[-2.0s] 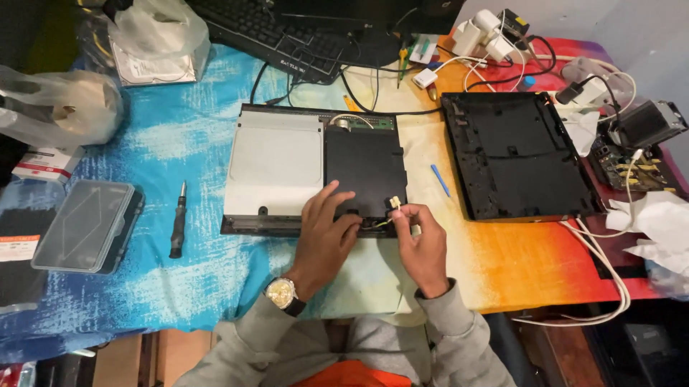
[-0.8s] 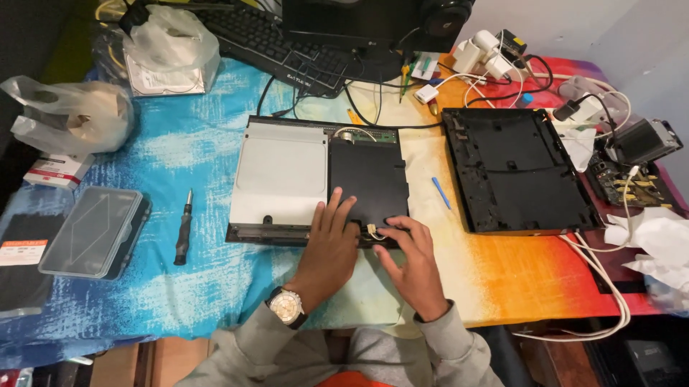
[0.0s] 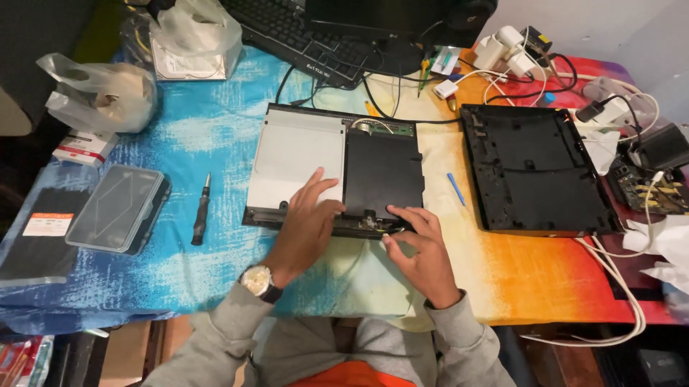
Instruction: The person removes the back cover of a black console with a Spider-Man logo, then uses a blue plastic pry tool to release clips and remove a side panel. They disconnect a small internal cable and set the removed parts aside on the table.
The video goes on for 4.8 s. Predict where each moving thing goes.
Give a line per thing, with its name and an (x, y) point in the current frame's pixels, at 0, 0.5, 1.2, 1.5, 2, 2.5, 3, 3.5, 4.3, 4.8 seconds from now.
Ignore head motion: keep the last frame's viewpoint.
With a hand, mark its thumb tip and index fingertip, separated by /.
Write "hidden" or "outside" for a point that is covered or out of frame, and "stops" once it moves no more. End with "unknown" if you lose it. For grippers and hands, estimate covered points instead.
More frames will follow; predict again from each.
left hand: (331, 215)/(343, 211) (306, 206)/(310, 195) (354, 233)/(355, 222) (352, 235)/(355, 221) (352, 234)/(357, 225) (348, 235)/(358, 225) (348, 235)/(360, 226) (349, 236)/(361, 222) (348, 236)/(347, 227) (348, 233)/(339, 224)
right hand: (384, 238)/(387, 242) (391, 260)/(379, 244) (367, 230)/(370, 226) (366, 228)/(368, 227) (365, 224)/(361, 227) stops

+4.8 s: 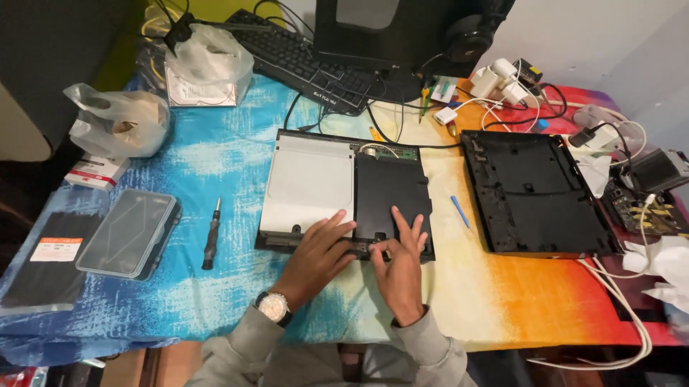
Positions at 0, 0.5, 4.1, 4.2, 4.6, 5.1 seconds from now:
small internal cable with white connector: (372, 249) (377, 248) (408, 256) stops
left hand: (359, 257)/(351, 247) (356, 256)/(345, 239) (95, 327)/(101, 312) (121, 299)/(126, 286) (222, 295)/(230, 256) (244, 240)/(251, 212)

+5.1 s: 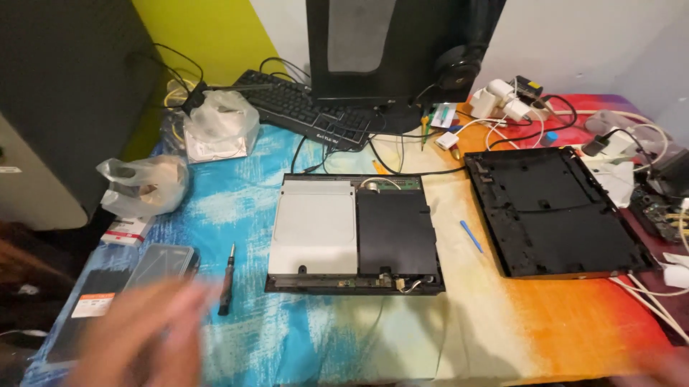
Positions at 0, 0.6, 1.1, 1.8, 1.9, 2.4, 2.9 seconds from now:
left hand: (224, 283)/(231, 256) (282, 243)/(271, 227) (279, 246)/(273, 235) (287, 255)/(271, 236) (287, 255)/(271, 234) (365, 273)/(356, 247) (373, 274)/(365, 246)
right hand: (616, 360)/(593, 313) (438, 256)/(433, 241) (440, 247)/(435, 233) (438, 250)/(439, 236) (427, 257)/(439, 236) (425, 269)/(439, 239) (417, 290)/(413, 284)

